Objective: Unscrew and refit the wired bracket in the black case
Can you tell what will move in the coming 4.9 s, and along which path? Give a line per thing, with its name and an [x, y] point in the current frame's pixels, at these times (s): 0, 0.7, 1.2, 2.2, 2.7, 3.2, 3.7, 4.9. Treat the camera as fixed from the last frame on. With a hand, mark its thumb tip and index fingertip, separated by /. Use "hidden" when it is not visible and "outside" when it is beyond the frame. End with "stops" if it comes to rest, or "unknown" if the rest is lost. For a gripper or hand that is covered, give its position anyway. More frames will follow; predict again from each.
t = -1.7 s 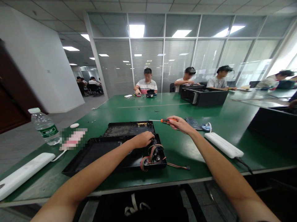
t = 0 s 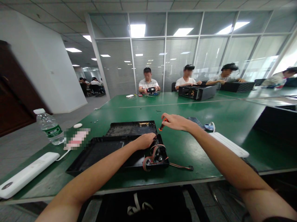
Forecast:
orange and black screwdriver: [161, 129] [171, 113] [157, 178] [153, 156] [171, 137] [164, 136] [163, 134] [162, 129]
black case tray with wired bracket: [121, 154] [121, 154] [120, 154] [123, 143] [127, 131] stops
black cover panel with brass strip: [132, 129] [132, 129] [132, 129] [123, 121] [119, 150] [124, 157] [125, 158] [126, 153]
left hand: [153, 140]/[155, 140] [137, 145]/[138, 144] [137, 134]/[136, 134] [130, 129]/[131, 129] [129, 164]/[126, 166] [133, 177]/[131, 181] [133, 180]/[133, 176] [153, 145]/[157, 141]
right hand: [162, 122]/[164, 122] [172, 120]/[170, 120] [159, 174]/[161, 169] [155, 154]/[156, 151] [168, 137]/[165, 133] [161, 138]/[158, 137] [159, 138]/[159, 138] [161, 131]/[160, 131]

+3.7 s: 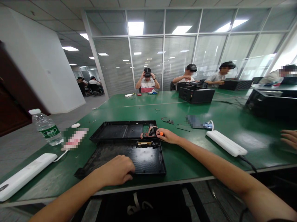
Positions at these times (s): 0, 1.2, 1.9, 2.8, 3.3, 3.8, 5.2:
orange and black screwdriver: [161, 134] [161, 128] [164, 126] [165, 126] [166, 126] [164, 120] [164, 130]
left hand: [132, 181]/[131, 177] [152, 144]/[156, 140] [156, 143]/[156, 144] [157, 140]/[157, 140] [158, 140]/[158, 141] [157, 139]/[158, 140] [156, 141]/[159, 136]
right hand: [158, 137]/[158, 137] [160, 131]/[158, 130] [163, 129]/[162, 129] [163, 129]/[164, 129] [164, 129]/[164, 129] [169, 126]/[170, 122] [166, 124]/[167, 122]

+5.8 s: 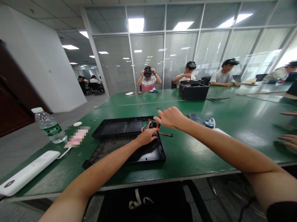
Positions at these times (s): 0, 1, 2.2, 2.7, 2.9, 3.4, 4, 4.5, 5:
orange and black screwdriver: [158, 128] [176, 117] [159, 165] [163, 171] [158, 150] [173, 128] [162, 130] [163, 127] [168, 121]
black case tray with wired bracket: [125, 127] [125, 127] [124, 126] [125, 124] [121, 122] [116, 153] [121, 153] stops
black cover panel with brass strip: [127, 151] [127, 151] [125, 150] [125, 154] [127, 141] [133, 128] stops
left hand: [157, 138]/[159, 133] [157, 137]/[158, 138] [130, 131]/[130, 132] [128, 132]/[132, 129] [127, 131]/[130, 128] [123, 171]/[124, 171] [135, 139]/[137, 138] [145, 134]/[147, 135] [155, 136]/[157, 137]
right hand: [154, 119]/[162, 117] [184, 113]/[182, 118] [163, 160]/[161, 157] [165, 165]/[163, 165] [162, 150]/[157, 149] [174, 129]/[169, 125] [159, 133]/[156, 131] [160, 130]/[157, 125] [164, 124]/[161, 123]

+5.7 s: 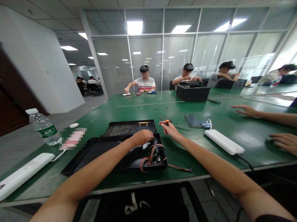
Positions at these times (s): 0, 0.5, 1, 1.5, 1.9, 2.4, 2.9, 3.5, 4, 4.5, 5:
orange and black screwdriver: [167, 121] [168, 121] [167, 118] [161, 124] [163, 129] [159, 131] [153, 130] [153, 131] [169, 122] [168, 121] [168, 153]
left hand: [152, 139]/[154, 140] [152, 139]/[154, 141] [152, 140]/[154, 140] [151, 141]/[154, 140] [151, 141]/[153, 141] [151, 141]/[152, 141] [151, 142]/[152, 141] [151, 142]/[152, 141] [150, 136]/[151, 137] [137, 141]/[137, 142] [131, 136]/[130, 137]
right hand: [162, 124]/[160, 123] [162, 124]/[161, 123] [164, 128]/[164, 123] [168, 122]/[167, 122] [167, 122]/[169, 124] [160, 122]/[164, 126] [149, 122]/[153, 120] [152, 126]/[156, 123] [176, 116]/[175, 121] [176, 115]/[174, 118] [162, 153]/[164, 153]

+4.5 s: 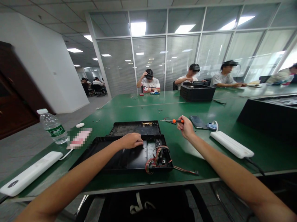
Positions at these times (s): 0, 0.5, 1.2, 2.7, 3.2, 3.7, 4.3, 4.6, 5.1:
orange and black screwdriver: [174, 121] [176, 155] [169, 177] [171, 128] [171, 127] [168, 119] [167, 131] stops
black case tray with wired bracket: [124, 154] [126, 157] [124, 158] [127, 130] stops
black cover panel with brass strip: [135, 129] [135, 129] [132, 126] [126, 153] stops
left hand: [143, 142]/[143, 142] [137, 136]/[136, 137] [138, 133]/[136, 132] [156, 143]/[156, 144] [159, 140]/[158, 140] [158, 142]/[159, 142] [157, 142]/[160, 134] stops
right hand: [183, 116]/[181, 119] [170, 155]/[172, 154] [167, 171]/[171, 169] [169, 130]/[166, 130] [169, 129]/[167, 129] [171, 128]/[171, 124] [171, 123]/[171, 123] [171, 123]/[171, 123] [169, 125]/[169, 124]

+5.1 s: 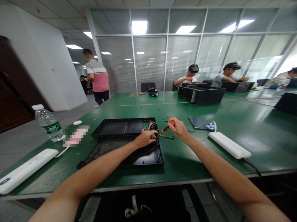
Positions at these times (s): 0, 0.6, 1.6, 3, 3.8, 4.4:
orange and black screwdriver: [164, 131] [163, 130] [163, 131] [162, 129] [167, 110] [163, 172]
left hand: [156, 141]/[159, 134] [156, 141]/[159, 137] [155, 141]/[159, 134] [155, 140]/[158, 131] [155, 136]/[158, 132] [132, 133]/[133, 131]
right hand: [168, 124]/[168, 124] [167, 123]/[168, 123] [167, 123]/[168, 123] [164, 118]/[169, 124] [175, 113]/[172, 116] [163, 170]/[160, 168]

